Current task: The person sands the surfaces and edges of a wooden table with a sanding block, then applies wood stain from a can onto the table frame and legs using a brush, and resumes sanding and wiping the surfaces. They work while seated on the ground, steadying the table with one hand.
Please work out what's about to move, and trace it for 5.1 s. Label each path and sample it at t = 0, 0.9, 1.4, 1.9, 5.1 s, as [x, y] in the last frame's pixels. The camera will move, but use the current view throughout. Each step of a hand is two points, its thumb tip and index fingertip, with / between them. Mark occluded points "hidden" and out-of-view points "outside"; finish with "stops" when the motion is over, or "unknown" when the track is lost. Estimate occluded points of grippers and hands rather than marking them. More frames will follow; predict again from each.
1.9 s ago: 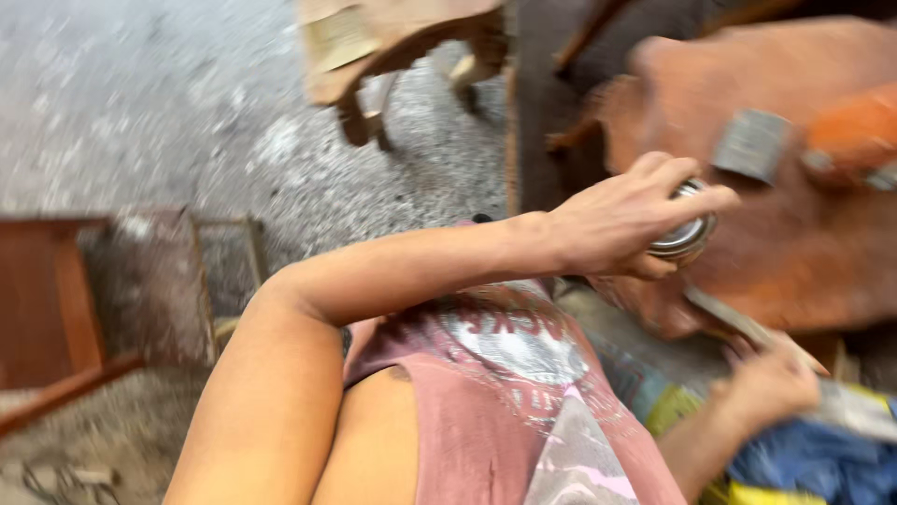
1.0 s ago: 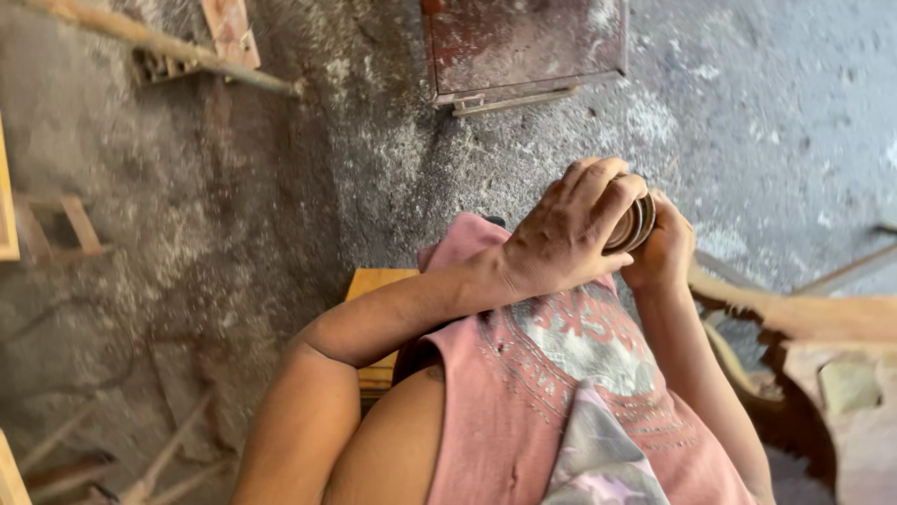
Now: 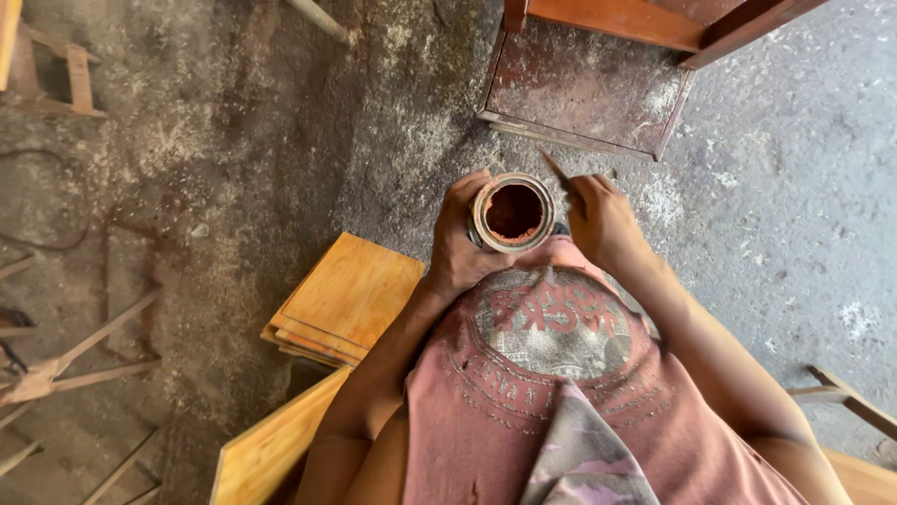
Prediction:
small tin can with yellow label: [510, 213] [506, 173] [546, 156] [540, 156] [492, 147]
putty knife with dark handle: [561, 177] [539, 175] [602, 145] [607, 148] hidden
left hand: [525, 252]/[487, 179] [503, 211]/[472, 142] [550, 194]/[521, 130] [546, 194]/[515, 130] [506, 171]/[472, 132]
right hand: [571, 203]/[567, 185] [539, 181]/[526, 168] [622, 143]/[620, 139] [630, 142]/[627, 145] unknown

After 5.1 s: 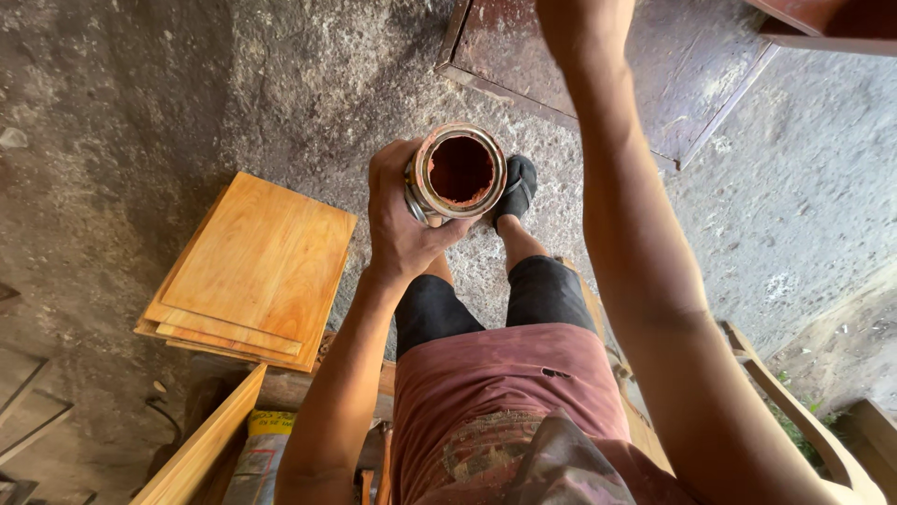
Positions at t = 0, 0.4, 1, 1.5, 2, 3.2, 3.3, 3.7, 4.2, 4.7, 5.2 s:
small tin can with yellow label: [457, 173] [460, 165] [458, 165] [443, 159] [432, 160] [430, 194] [422, 202] [404, 249] [337, 222] [154, 40] outside
putty knife with dark handle: hidden hidden hidden hidden hidden hidden hidden [548, 205] [611, 320] [272, 160] outside
left hand: [477, 209]/[423, 147] [482, 201]/[425, 137] [478, 200]/[425, 137] [470, 194]/[416, 132] [460, 200]/[405, 137] [459, 221]/[403, 168] [453, 230]/[399, 179] [418, 281]/[388, 227] [349, 257]/[295, 189] [201, 105]/outside unknown

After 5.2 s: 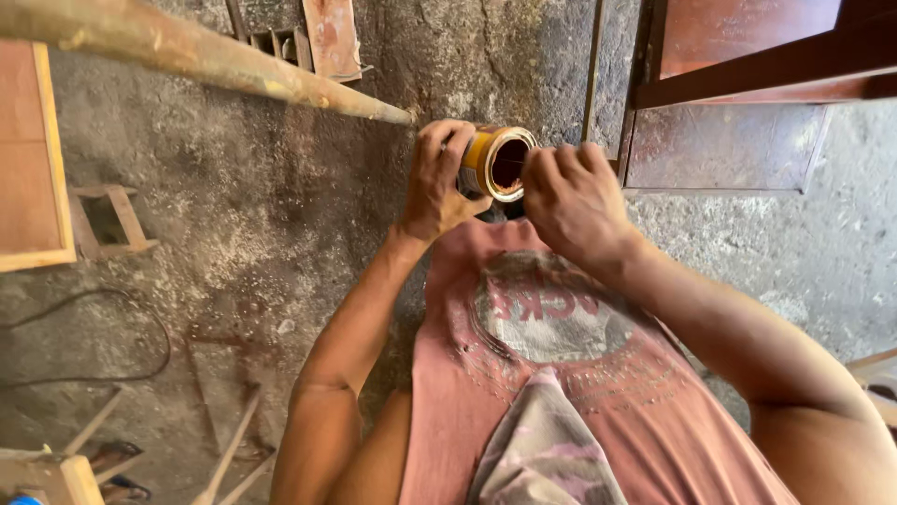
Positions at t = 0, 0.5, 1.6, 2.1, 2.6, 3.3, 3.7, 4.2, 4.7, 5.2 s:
small tin can with yellow label: [499, 160] [530, 1] outside outside outside outside outside outside outside outside
putty knife with dark handle: [524, 164] [625, 21] outside outside outside outside outside outside outside outside
left hand: [491, 193]/[472, 129] [514, 46]/outside outside outside outside outside outside outside outside outside
right hand: [541, 192]/[539, 167] [663, 35]/[660, 18] outside outside outside outside outside outside outside outside

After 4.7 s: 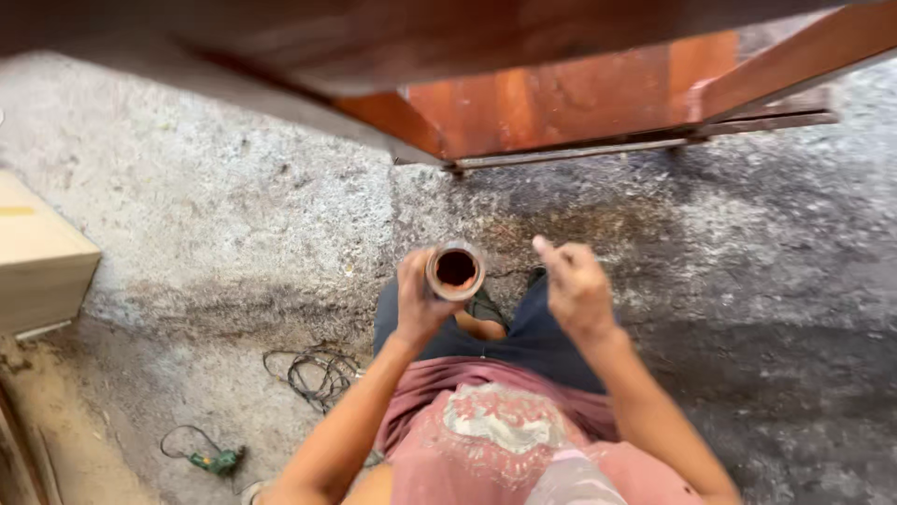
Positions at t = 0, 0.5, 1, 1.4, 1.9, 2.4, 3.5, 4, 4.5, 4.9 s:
small tin can with yellow label: [455, 272] [461, 212] [463, 219] [447, 214] [443, 220] [445, 222] [464, 224] [465, 222] [453, 207] [454, 204]
putty knife with dark handle: [541, 247] [473, 213] [476, 218] [511, 190] [493, 160] [476, 144] [476, 232] [485, 218] [498, 210] [507, 221]
left hand: [468, 295]/[436, 253] [467, 230]/[437, 197] [468, 235]/[438, 206] [462, 228]/[423, 204] [461, 232]/[422, 209] [464, 236]/[425, 211] [469, 234]/[435, 213] [469, 234]/[434, 212] [464, 221]/[421, 201] [465, 216]/[425, 197]
right hand: [555, 269]/[538, 241] [487, 223]/[480, 207] [489, 224]/[483, 213] [531, 193]/[521, 186] [511, 165]/[505, 161] [498, 155]/[486, 144] [498, 237]/[485, 221] [501, 219]/[497, 217] [528, 219]/[514, 213] [527, 226]/[516, 222]

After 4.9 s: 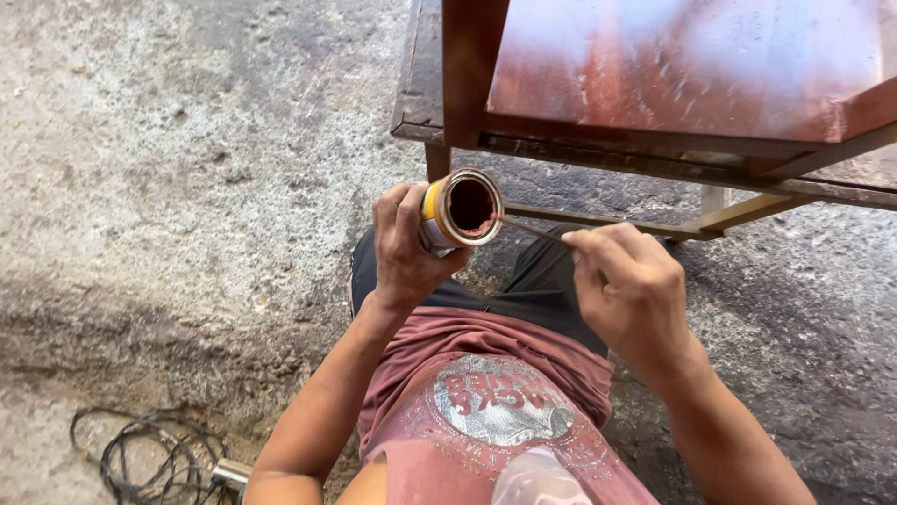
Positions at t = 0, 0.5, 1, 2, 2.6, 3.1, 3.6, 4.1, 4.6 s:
small tin can with yellow label: [461, 210] [453, 219] [448, 228] [439, 228] [440, 230] [445, 233] stops
putty knife with dark handle: [549, 236] [548, 141] [526, 135] [519, 135] [516, 135] [517, 147] [529, 117] [528, 115] [535, 112]
left hand: [466, 237]/[427, 185] [464, 243]/[420, 193] [462, 255]/[416, 203] [453, 255]/[409, 204] [455, 257]/[410, 206] [459, 261]/[415, 209] stops
right hand: [577, 250]/[567, 238] [563, 168]/[554, 131] [539, 158]/[530, 126] [511, 162]/[513, 125] [505, 168]/[510, 127] [518, 164]/[515, 126] [525, 148]/[521, 106] [542, 132]/[527, 99] [550, 137]/[531, 109]

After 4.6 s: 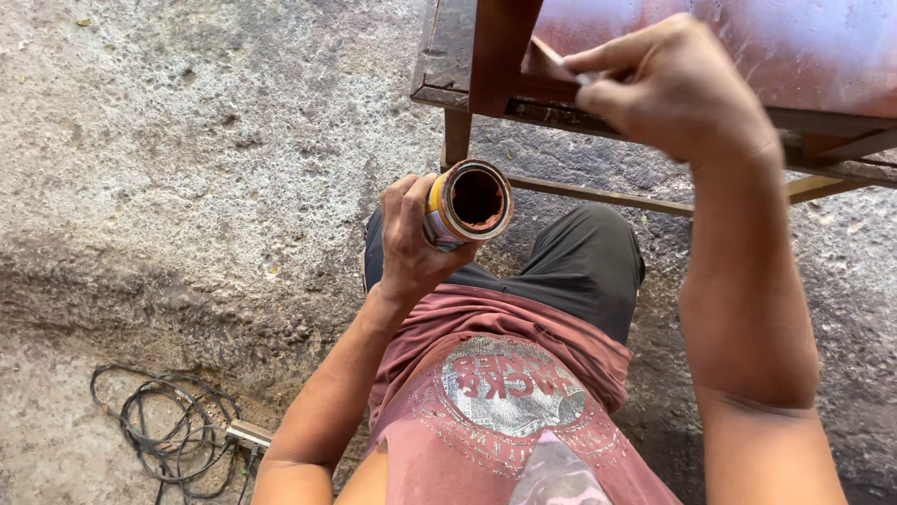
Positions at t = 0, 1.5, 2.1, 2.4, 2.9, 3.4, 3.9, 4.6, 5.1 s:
small tin can with yellow label: [468, 203] [444, 207] [211, 412] outside outside outside outside outside [232, 333]
putty knife with dark handle: [572, 72] [509, 185] hidden hidden hidden outside outside outside [331, 212]
left hand: [482, 234]/[437, 178] [458, 236]/[398, 186] [270, 402]/[167, 460] [256, 481]/outside outside outside outside outside [278, 326]/[180, 348]
right hand: [586, 101]/[567, 68] [526, 214]/[499, 171] [214, 374]/[193, 390] outside outside outside outside outside [345, 213]/[334, 203]

